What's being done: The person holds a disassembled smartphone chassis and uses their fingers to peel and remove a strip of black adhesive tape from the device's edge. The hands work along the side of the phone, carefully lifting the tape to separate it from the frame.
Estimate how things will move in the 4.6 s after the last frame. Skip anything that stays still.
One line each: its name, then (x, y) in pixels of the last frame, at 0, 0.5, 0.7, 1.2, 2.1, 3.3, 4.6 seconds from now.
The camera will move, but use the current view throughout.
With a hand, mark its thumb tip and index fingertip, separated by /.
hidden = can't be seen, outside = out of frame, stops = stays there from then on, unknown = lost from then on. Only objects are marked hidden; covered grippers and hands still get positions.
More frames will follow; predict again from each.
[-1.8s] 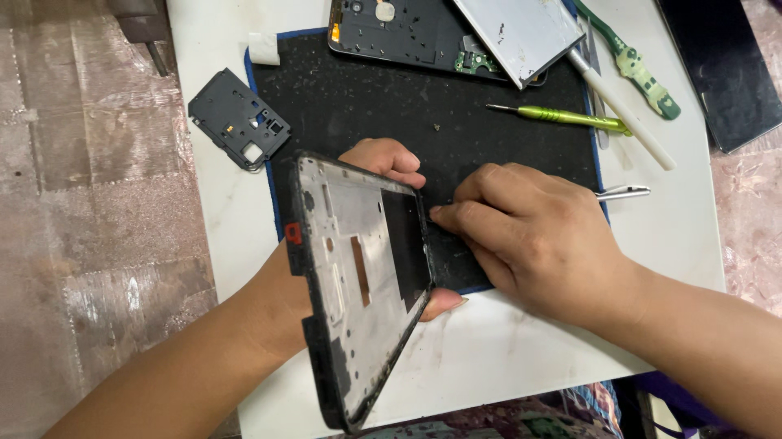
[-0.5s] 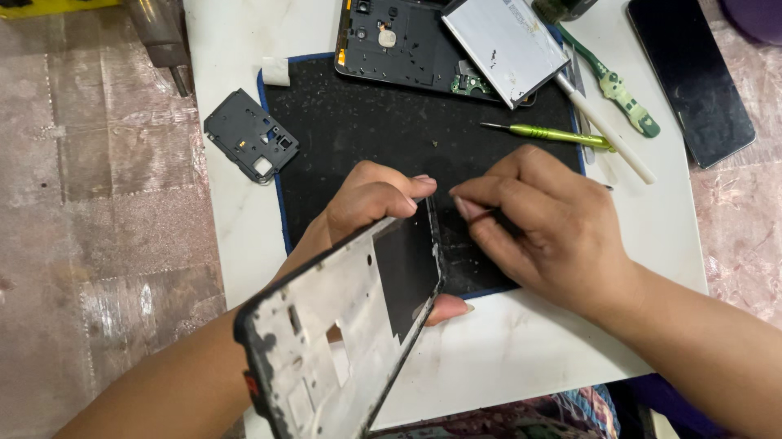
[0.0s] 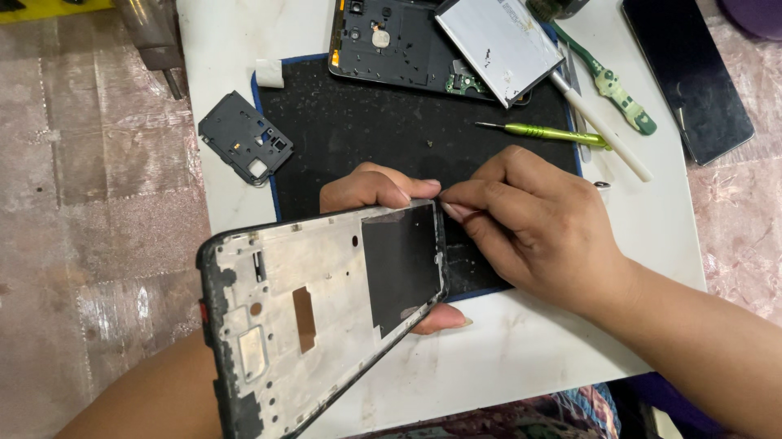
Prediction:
smartphone chassis frame: (324, 305) (310, 197) (330, 184) (338, 169) (349, 152) stops
silver metal utility knife: (601, 185) (592, 183) (588, 182) (579, 180) (601, 160) (583, 215) (589, 203)
left hand: (464, 328)/(402, 200) (443, 326)/(365, 105) (437, 344)/(401, 130) (424, 322)/(384, 126) (385, 216)/(376, 122) (401, 212)/(372, 125) (409, 220)/(370, 119)
right hand: (464, 214)/(455, 197) (495, 186)/(521, 184) (475, 211)/(463, 170) (445, 254)/(422, 221) (462, 203)/(422, 179) (444, 230)/(426, 217) (438, 213)/(421, 198)

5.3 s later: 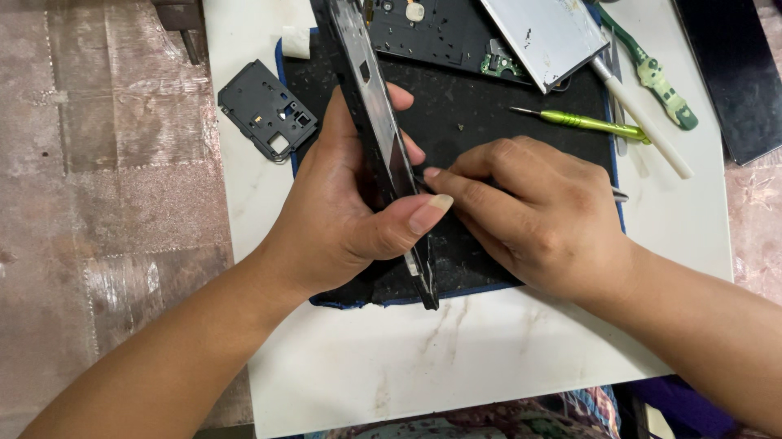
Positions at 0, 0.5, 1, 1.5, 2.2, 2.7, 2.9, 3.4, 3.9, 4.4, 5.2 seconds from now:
smartphone chassis frame: (380, 128) (383, 130) (383, 130) (393, 131) (393, 134) (397, 134) (403, 137) (403, 137) (401, 137) (400, 137) (393, 133)
silver metal utility knife: (620, 195) hidden hidden hidden hidden hidden hidden hidden hidden (629, 180) (627, 185)
left hand: (439, 218)/(404, 96) (441, 213)/(414, 92) (438, 210)/(411, 93) (442, 217)/(417, 91) (452, 217)/(416, 93) (445, 228)/(419, 98) (462, 227)/(424, 93) (464, 232)/(426, 93) (466, 223)/(424, 94) (449, 225)/(424, 94) (444, 224)/(415, 89)
right hand: (454, 201)/(435, 178) (444, 190)/(434, 172) (457, 196)/(442, 179) (453, 187)/(441, 169) (459, 199)/(441, 176) (455, 194)/(439, 170) (456, 187)/(440, 166) (450, 183)/(439, 160) (462, 198)/(444, 173) (462, 206)/(446, 184) (468, 224)/(443, 198)

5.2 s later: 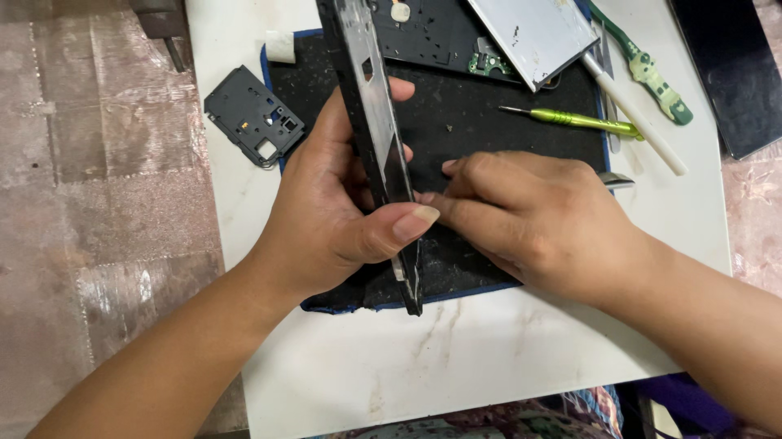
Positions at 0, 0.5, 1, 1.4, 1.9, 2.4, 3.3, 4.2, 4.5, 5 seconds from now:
smartphone chassis frame: (378, 137) (361, 132) (346, 130) (345, 139) (334, 127) (336, 133) (345, 214) (343, 258) stops
silver metal utility knife: (615, 182) (625, 183) (635, 184) (643, 163) (618, 162) (620, 159) (624, 171) stops
left hand: (429, 226)/(400, 92) (420, 226)/(387, 86) (424, 265)/(380, 75) (432, 289)/(367, 96) (424, 266)/(375, 82) (428, 267)/(365, 88) (441, 305)/(380, 134) (463, 281)/(412, 149) (463, 280)/(416, 157) (464, 279)/(420, 157)
right hand: (459, 225)/(432, 199) (476, 229)/(449, 209) (465, 224)/(444, 205) (482, 209)/(458, 192) (457, 210)/(435, 190) (465, 214)/(441, 194) (465, 216)/(448, 202) (461, 191)/(444, 171) (468, 202)/(446, 185) (464, 198)/(445, 179)

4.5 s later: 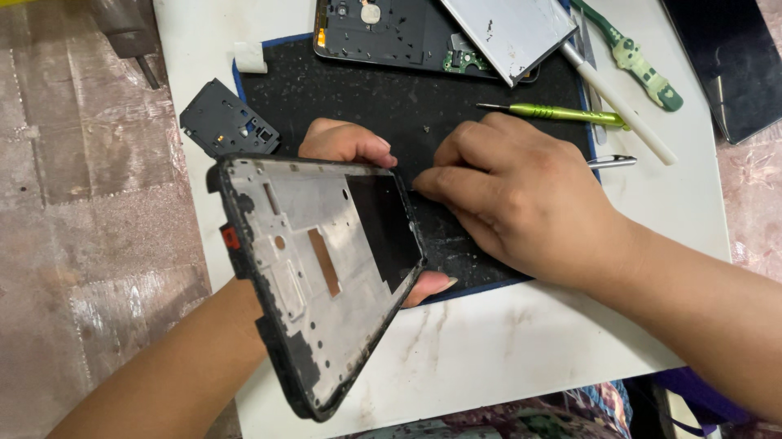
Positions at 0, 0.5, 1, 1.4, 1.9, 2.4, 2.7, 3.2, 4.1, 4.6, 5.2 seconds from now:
smartphone chassis frame: (324, 265) (325, 264) (330, 263) (331, 265) (338, 263) (339, 263) (341, 263) (329, 266) (312, 265) stops
left hand: (446, 282)/(387, 162) (446, 281)/(390, 163) (448, 281)/(394, 168) (449, 285)/(390, 164) (451, 280)/(394, 146) (447, 284)/(395, 139) (450, 281)/(392, 145) (449, 282)/(393, 143) (446, 282)/(382, 166) stops
right hand: (448, 202)/(423, 187) (443, 199)/(421, 181) (436, 203)/(416, 185) (446, 211)/(424, 196) (445, 193)/(420, 174) (451, 203)/(422, 186) (455, 211)/(424, 194) (447, 217)/(425, 203) (446, 219)/(429, 207) stops

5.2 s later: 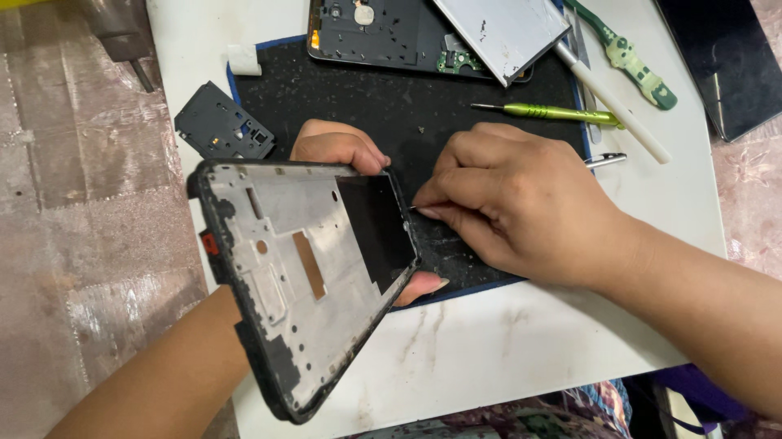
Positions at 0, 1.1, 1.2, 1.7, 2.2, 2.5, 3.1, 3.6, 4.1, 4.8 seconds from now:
smartphone chassis frame: (309, 268) (302, 270) (303, 279) (344, 329) (342, 327) (341, 324) (331, 318) (314, 294) (306, 298) (294, 250)
silver metal utility knife: (605, 161) (609, 177) (609, 174) (609, 177) (603, 170) (600, 169) (605, 179) (611, 185) (613, 144) (614, 153)
left hand: (443, 283)/(376, 167) (440, 278)/(371, 163) (439, 278)/(372, 167) (448, 293)/(387, 207) (445, 286)/(385, 203) (448, 283)/(384, 198) (440, 292)/(381, 191) (440, 274)/(380, 177) (443, 277)/(383, 168) (429, 268)/(349, 84)
right hand: (440, 218)/(431, 205) (437, 207)/(429, 193) (442, 201)/(430, 185) (439, 207)/(429, 190) (441, 222)/(435, 205) (437, 215)/(428, 199) (435, 204)/(421, 188) (460, 231)/(420, 202) (454, 205)/(426, 190) (436, 207)/(424, 192)

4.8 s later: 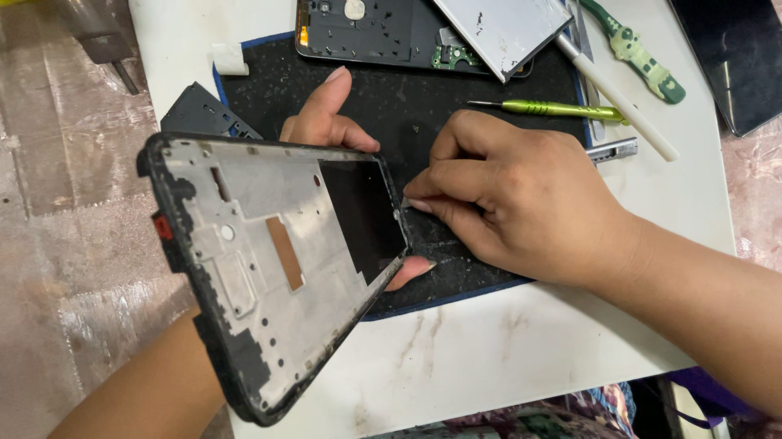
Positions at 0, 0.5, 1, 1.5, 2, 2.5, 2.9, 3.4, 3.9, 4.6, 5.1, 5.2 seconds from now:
silver metal utility knife: (612, 151) (613, 156) (613, 158) (617, 168) (613, 164) (611, 161) (612, 164) (610, 163) (609, 161) (611, 148) (609, 168) (610, 169)
right hand: (430, 209)/(417, 194) (429, 208)/(418, 192) (431, 209)/(418, 196) (430, 203)/(419, 178) (434, 214)/(421, 202) (435, 219)/(420, 206) (432, 218)/(425, 207) (427, 214)/(438, 207) (426, 217)/(437, 210) (452, 226)/(429, 218) (426, 216)/(418, 199) (426, 217)/(418, 201)

